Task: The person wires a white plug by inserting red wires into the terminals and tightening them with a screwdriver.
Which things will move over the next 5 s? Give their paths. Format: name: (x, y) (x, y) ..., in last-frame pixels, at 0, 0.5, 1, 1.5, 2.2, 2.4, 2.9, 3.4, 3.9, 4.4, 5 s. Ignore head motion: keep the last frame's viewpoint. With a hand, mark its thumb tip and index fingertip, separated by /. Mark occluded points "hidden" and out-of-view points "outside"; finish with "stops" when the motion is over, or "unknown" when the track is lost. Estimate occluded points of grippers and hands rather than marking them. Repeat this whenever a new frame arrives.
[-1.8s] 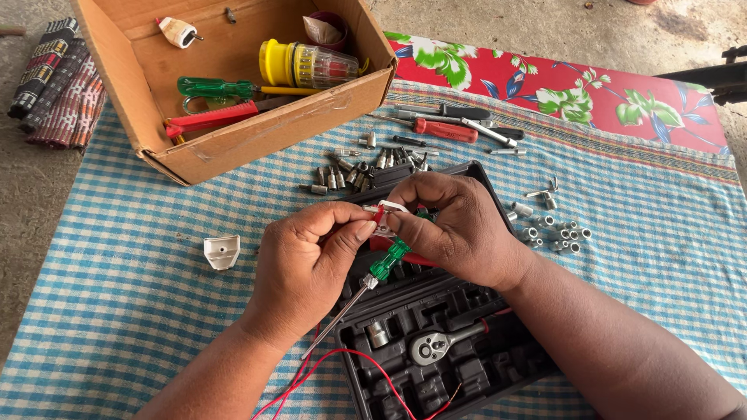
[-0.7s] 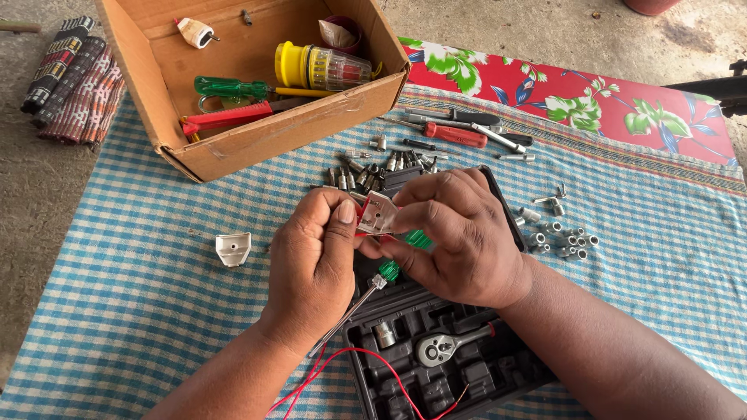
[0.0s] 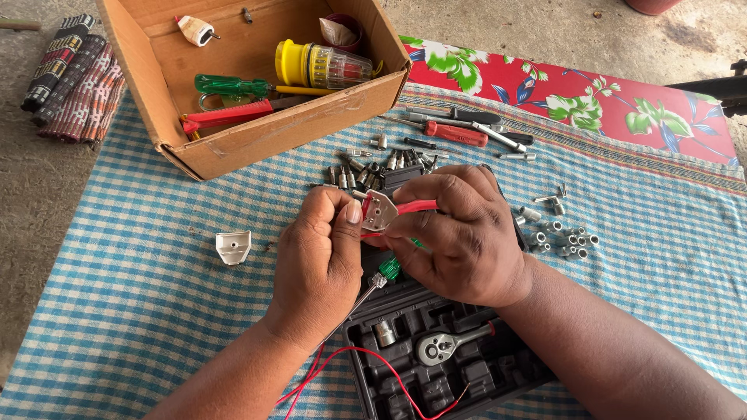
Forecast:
white plug casing half: (379, 211) (380, 205) (370, 203) (369, 203) (374, 213) (378, 212) (384, 226) (385, 220) (366, 211) (340, 217) (337, 240)
red two-pin plug insert: (365, 205) (365, 201) (358, 193) (357, 194) (365, 202) (369, 203) (385, 206) (384, 206) (355, 197) (332, 216) (331, 240)
red wire: (317, 356) (335, 318) (329, 301) (311, 311) (322, 306) (324, 306) (332, 300) (342, 290) (330, 298) (326, 298) (362, 287)
left hand: (356, 205)/(357, 217) (358, 206)/(360, 212) (345, 195)/(353, 201) (346, 194)/(353, 199) (354, 198)/(362, 207) (358, 201)/(366, 210) (370, 213)/(380, 211) (377, 226)/(386, 207) (353, 210)/(358, 184) (366, 212)/(356, 205) (374, 232)/(369, 224)
right hand: (388, 238)/(395, 225) (474, 210)/(469, 205) (455, 186)/(446, 194) (420, 212)/(412, 197) (416, 207)/(404, 204) (406, 210)/(402, 203) (398, 228)/(409, 212) (397, 227)/(411, 209) (397, 225)/(413, 211) (396, 224)/(414, 208) (392, 219)/(391, 199)

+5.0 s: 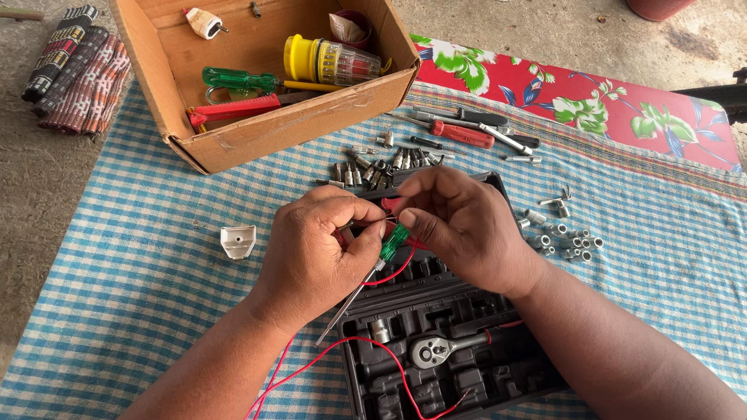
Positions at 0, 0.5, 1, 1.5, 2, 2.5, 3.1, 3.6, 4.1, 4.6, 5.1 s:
white plug casing half: (345, 236) hidden hidden hidden hidden hidden (371, 244) (382, 239) (393, 241) (408, 240) (400, 246)
red two-pin plug insert: (340, 236) hidden hidden hidden hidden hidden (367, 230) (377, 228) (385, 233) (399, 229) (393, 235)
red wire: (373, 283) (371, 291) (339, 285) (344, 301) (369, 300) (356, 306) (357, 312) (366, 306) (377, 295) (352, 287) (346, 291)
left hand: (384, 228)/(379, 221) (382, 220)/(375, 216) (367, 206)/(381, 202) (383, 218)/(385, 227) (392, 221)/(383, 231) (390, 217)/(379, 224) (337, 222)/(366, 164) (353, 241)/(381, 172) (387, 240)/(386, 173) (387, 242)/(404, 202) (382, 242)/(397, 221)
right hand: (402, 216)/(401, 196) (390, 245)/(394, 233) (402, 225)/(401, 214) (391, 249)/(397, 236) (385, 254)/(395, 246) (388, 246)/(398, 236) (390, 240)/(392, 232) (395, 231)/(403, 223) (403, 224)/(410, 217) (416, 215)/(422, 209) (407, 229)/(414, 221)

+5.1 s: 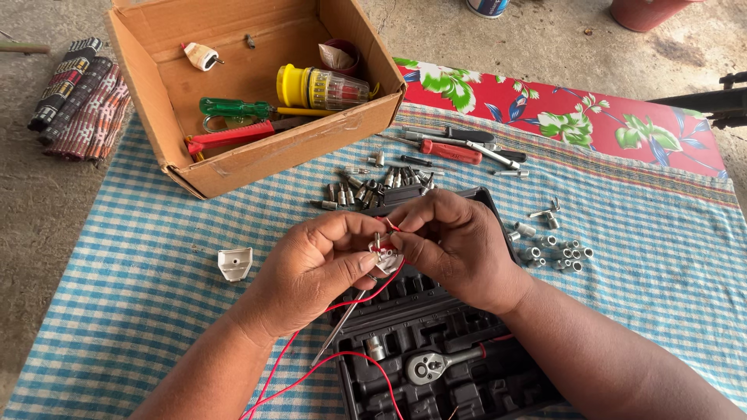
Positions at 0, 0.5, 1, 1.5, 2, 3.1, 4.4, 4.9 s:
white plug casing half: (386, 261) (390, 264) (380, 260) (307, 238) (279, 246) stops
red wire: (338, 306) (336, 310) (323, 314) (300, 315) (297, 318) (340, 309) (369, 307) (362, 305)
left hand: (373, 256)/(388, 236) (376, 267)/(387, 243) (369, 264)/(385, 240) (293, 235)/(302, 217) (291, 230)/(289, 208) (377, 259)/(374, 249) (394, 260)/(390, 259) (384, 248)/(374, 254)
right hand: (396, 243)/(403, 235) (405, 232)/(410, 230) (408, 241)/(419, 236) (409, 232)/(412, 230) (401, 245)/(407, 240) (411, 239)/(419, 233) stops

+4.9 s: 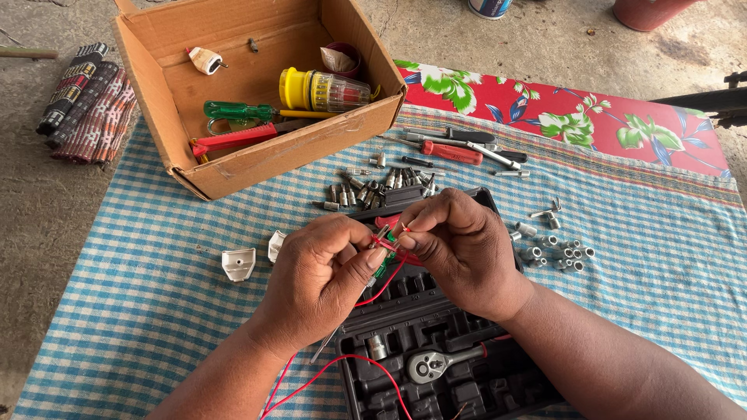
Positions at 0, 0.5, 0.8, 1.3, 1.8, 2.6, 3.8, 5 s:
red two-pin plug insert: (384, 241) (384, 242) (383, 241) (384, 241) (383, 245) (368, 222) (382, 221) (383, 224)
red wire: (362, 304) (362, 302) (368, 299) (376, 296) (335, 306) (332, 324) (343, 321) (355, 313)
left hand: (382, 248)/(373, 254) (379, 245)/(369, 251) (379, 251)/(371, 247) (391, 261)/(381, 255) (366, 245)/(381, 240) (349, 223)/(358, 220) (373, 227)/(377, 225) (377, 230)/(373, 226)
right hand: (407, 243)/(417, 236) (404, 241)/(417, 234) (405, 240)/(417, 234) (405, 241)/(417, 234) (394, 251)/(404, 243) (389, 255)/(391, 258) (385, 242)/(391, 243) (386, 254)/(394, 251)

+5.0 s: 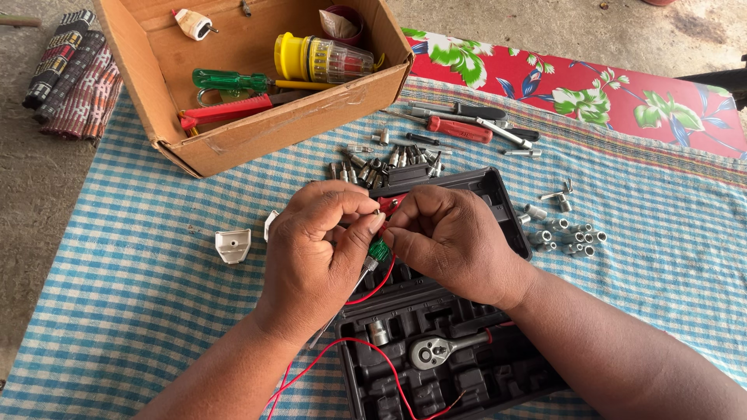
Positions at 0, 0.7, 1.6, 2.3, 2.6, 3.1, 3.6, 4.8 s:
red two-pin plug insert: (386, 209) (340, 185) (330, 177) (304, 168) (260, 150) (252, 151) (252, 149) (244, 147)
red wire: (356, 302) (290, 288) (280, 279) (262, 281) (248, 290) (254, 293) (258, 293) (265, 292)
green-handled screwdriver with steel shaft: (371, 264) (371, 264) (371, 264) (375, 269) (411, 183) (380, 205) stops
left hand: (381, 215)/(377, 211) (329, 191)/(326, 183) (313, 183)/(313, 176) (278, 172)/(281, 167) (234, 162)/(240, 152) (227, 162)/(233, 150) (226, 160)/(233, 150) (219, 162)/(228, 154)
right hand: (389, 241)/(397, 237) (403, 244)/(413, 237) (439, 218)/(440, 209) (405, 256)/(378, 240) (420, 209)/(430, 181) (391, 229)/(395, 201) (390, 228)/(395, 205) (386, 241)/(414, 212)

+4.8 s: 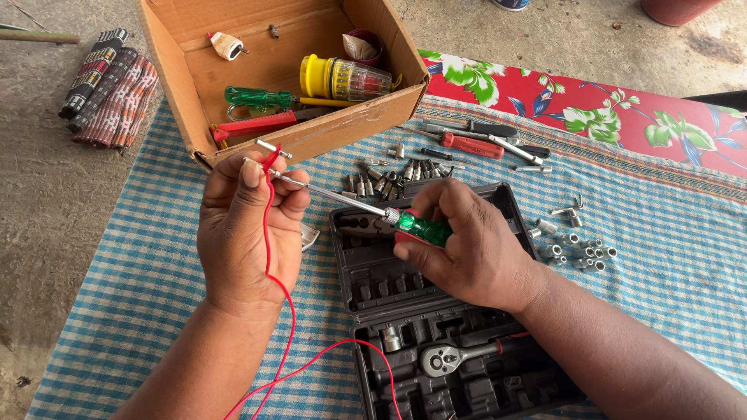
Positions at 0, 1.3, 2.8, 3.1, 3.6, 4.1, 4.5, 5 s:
left hand: (249, 171)/(257, 163) (250, 166)/(261, 159) (258, 167)/(267, 161) stops
right hand: (401, 248)/(428, 221) (405, 237)/(419, 218) (402, 242)/(422, 207) (411, 226)/(419, 214) (403, 239)/(426, 221) (402, 239)/(426, 223) (401, 239)/(417, 226) (410, 228)/(416, 202)

